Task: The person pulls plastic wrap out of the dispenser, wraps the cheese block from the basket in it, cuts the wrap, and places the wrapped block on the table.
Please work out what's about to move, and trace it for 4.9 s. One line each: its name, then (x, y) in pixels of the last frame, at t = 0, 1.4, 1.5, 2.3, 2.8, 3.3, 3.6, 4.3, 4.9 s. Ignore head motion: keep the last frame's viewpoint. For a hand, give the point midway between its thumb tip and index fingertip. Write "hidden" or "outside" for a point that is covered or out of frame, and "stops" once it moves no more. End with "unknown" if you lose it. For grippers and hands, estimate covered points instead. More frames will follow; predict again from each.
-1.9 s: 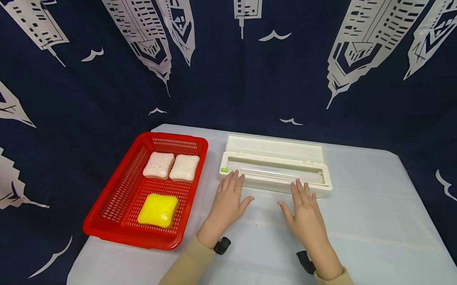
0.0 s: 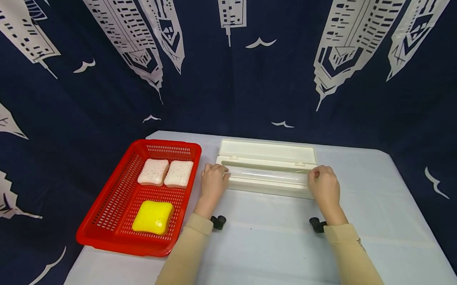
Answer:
clear plastic wrap sheet: (268, 176) (271, 171) (271, 171) (268, 186) (269, 177) (271, 167) (273, 162) (276, 151) (279, 141)
left hand: (233, 172) (233, 158) (232, 160) (230, 179) (232, 170) (232, 154) (233, 146) (232, 130) (231, 113)
right hand: (320, 174) (324, 169) (322, 173) (315, 197) (314, 180) (319, 167) (325, 160) (337, 142) (351, 125)

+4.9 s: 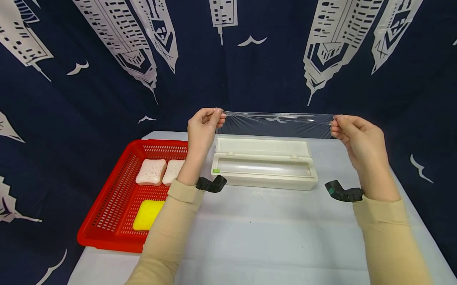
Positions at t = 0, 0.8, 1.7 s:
clear plastic wrap sheet: (273, 135) (283, 121) (281, 154)
left hand: (226, 110) (226, 92) (214, 139)
right hand: (340, 117) (362, 98) (368, 152)

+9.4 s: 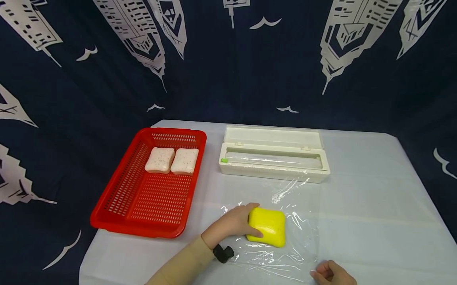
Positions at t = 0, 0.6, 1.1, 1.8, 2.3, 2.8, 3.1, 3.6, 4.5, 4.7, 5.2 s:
clear plastic wrap sheet: (270, 226) (270, 226) (270, 226) (270, 221) (270, 213) stops
left hand: (265, 221) (235, 254) (226, 261) (224, 250) (229, 232) (233, 229) (235, 233) (234, 226) (235, 225) (231, 221) (250, 236)

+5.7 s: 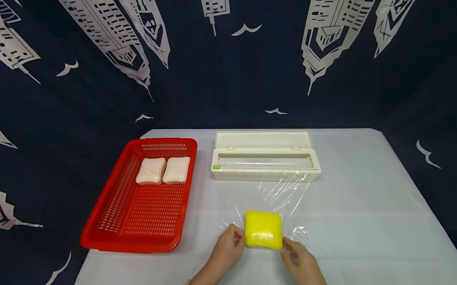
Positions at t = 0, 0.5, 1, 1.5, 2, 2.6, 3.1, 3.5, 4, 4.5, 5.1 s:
yellow cheese block: (264, 230) (264, 229) (265, 217) (264, 204) (264, 199) (263, 192) stops
clear plastic wrap sheet: (266, 215) (266, 214) (265, 207) (265, 198) (264, 196) (263, 192) stops
left hand: (249, 238) (249, 237) (250, 227) (251, 207) (250, 195) (248, 186) (248, 186) (250, 187) (235, 178) (230, 166) (228, 169)
right hand: (286, 246) (288, 243) (290, 228) (289, 211) (288, 197) (287, 186) (289, 185) (287, 186) (289, 181) (243, 166) (225, 168)

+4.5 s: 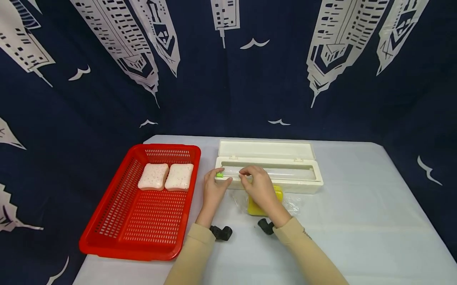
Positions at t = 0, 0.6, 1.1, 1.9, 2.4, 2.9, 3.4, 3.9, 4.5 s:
green sliding cutter: (220, 175) (219, 175) (221, 175) (258, 177) (291, 178) hidden hidden hidden hidden
left hand: (232, 174) (230, 177) (231, 178) (232, 178) (232, 178) (232, 179) (233, 176) (232, 184) (232, 187)
right hand: (246, 175) (228, 176) (227, 176) (262, 178) (293, 180) unknown

